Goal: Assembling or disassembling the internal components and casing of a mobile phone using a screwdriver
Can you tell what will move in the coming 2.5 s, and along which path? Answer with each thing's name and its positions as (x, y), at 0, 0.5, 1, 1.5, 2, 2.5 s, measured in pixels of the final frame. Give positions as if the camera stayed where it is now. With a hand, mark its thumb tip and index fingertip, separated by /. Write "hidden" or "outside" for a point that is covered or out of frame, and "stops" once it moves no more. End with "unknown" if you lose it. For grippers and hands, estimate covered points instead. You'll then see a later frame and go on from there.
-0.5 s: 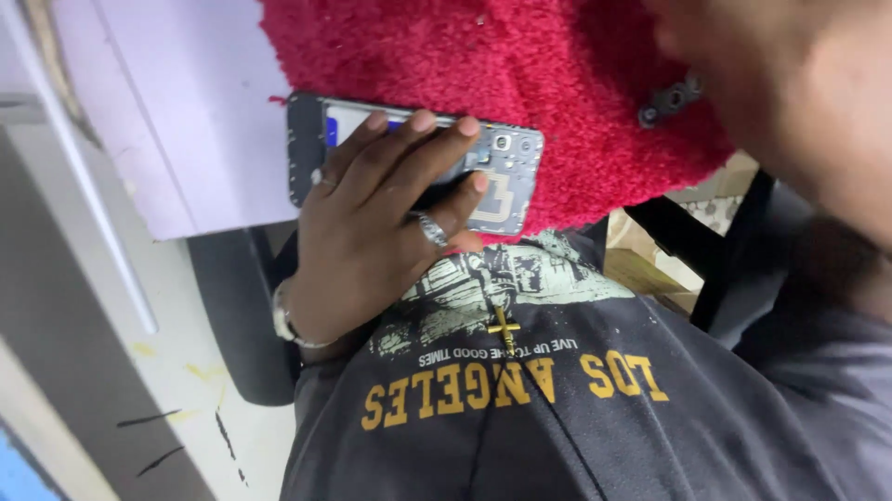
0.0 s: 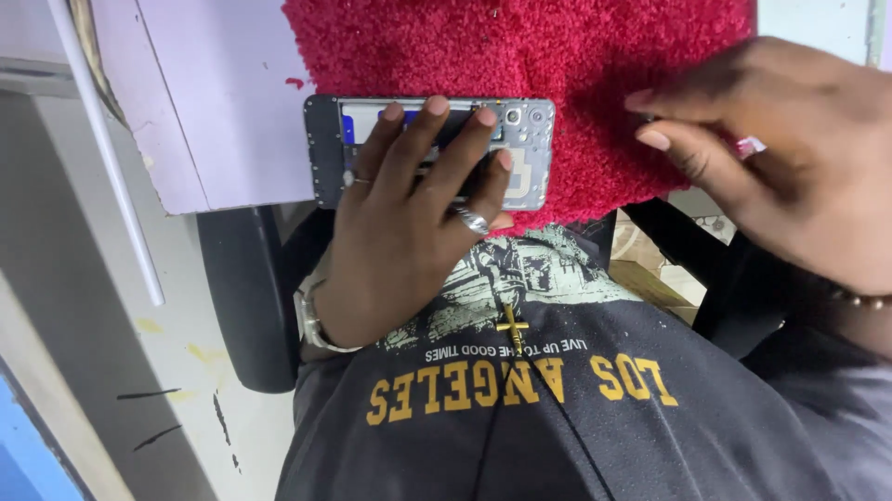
black triple-lens camera cover: (666, 122) (563, 148) (544, 201) (550, 253) (525, 241) (541, 270)
left hand: (494, 178)/(502, 153) (512, 167)/(515, 141) (538, 225)/(537, 176) (529, 277)/(540, 272) (539, 277)/(512, 268) (536, 288)/(534, 285)
right hand: (641, 140)/(639, 107) (572, 134)/(550, 98) (604, 178)/(608, 120) (563, 242)/(555, 235) (544, 228)/(556, 235) (563, 304)/(579, 263)

